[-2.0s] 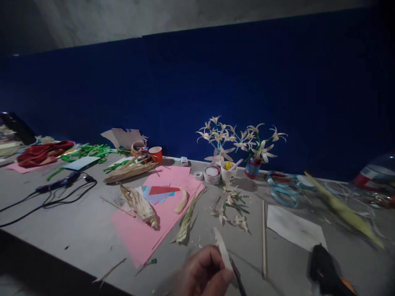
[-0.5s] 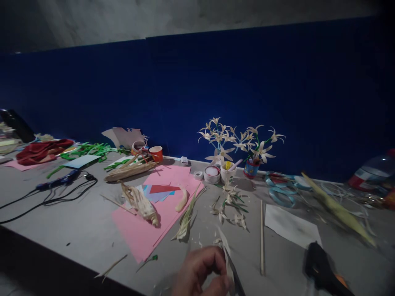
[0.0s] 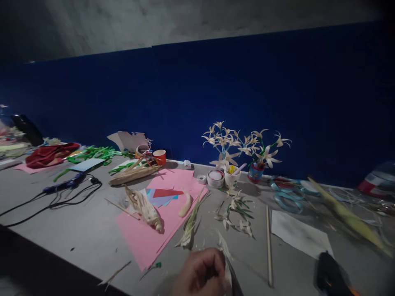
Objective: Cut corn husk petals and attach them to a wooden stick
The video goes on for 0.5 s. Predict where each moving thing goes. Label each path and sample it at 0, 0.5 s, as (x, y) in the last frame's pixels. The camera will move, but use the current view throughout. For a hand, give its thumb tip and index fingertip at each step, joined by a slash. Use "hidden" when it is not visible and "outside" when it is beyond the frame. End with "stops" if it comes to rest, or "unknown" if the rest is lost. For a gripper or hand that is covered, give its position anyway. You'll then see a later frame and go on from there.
pale corn husk petal piece: (226, 257) (233, 284)
left hand: (233, 279)/(218, 282) (229, 293)/(224, 285)

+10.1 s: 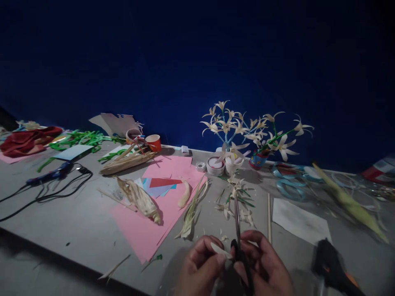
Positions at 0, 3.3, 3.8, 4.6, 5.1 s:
black-handled scissors: (239, 245) hidden hidden (228, 258) (228, 258)
pale corn husk petal piece: (221, 251) (221, 248) (220, 248) (245, 286) (249, 264)
left hand: (223, 255)/(218, 258) (224, 248)/(217, 268) (224, 251)/(218, 266) (248, 282)/(247, 289) (240, 265)/(243, 276)

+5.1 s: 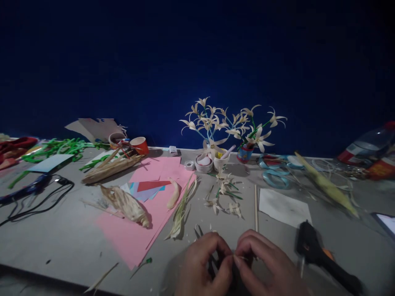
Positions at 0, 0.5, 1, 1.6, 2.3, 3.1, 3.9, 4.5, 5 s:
pale corn husk petal piece: (233, 255) (242, 253) (252, 254) (255, 253) (253, 254) hidden (241, 260) (240, 257) (239, 256)
left hand: (225, 257)/(228, 266) (214, 247)/(219, 248) (214, 242)/(222, 249) (217, 241)/(223, 251) (237, 256)/(241, 260) (224, 257)/(235, 267) (228, 259)/(235, 274) (225, 261)/(234, 276) (220, 258)/(229, 272)
right hand: (241, 254)/(241, 267) (252, 251)/(256, 266) (258, 255)/(262, 270) (261, 254)/(264, 267) (264, 253)/(267, 266) (270, 242)/(267, 242) (250, 258)/(245, 263) (251, 254)/(247, 263) (252, 248)/(249, 258)

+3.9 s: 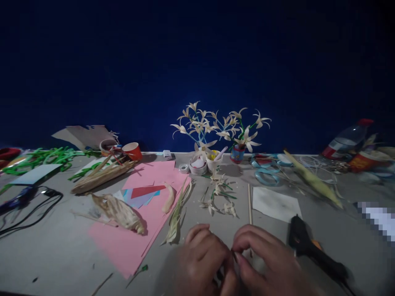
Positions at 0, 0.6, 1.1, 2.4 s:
left hand: (222, 257)/(229, 271) (219, 259)/(228, 273) (215, 257)/(223, 269) (212, 254)/(218, 267)
right hand: (244, 254)/(238, 259) (245, 250)/(241, 259) (245, 245)/(242, 255) (249, 252)/(244, 251)

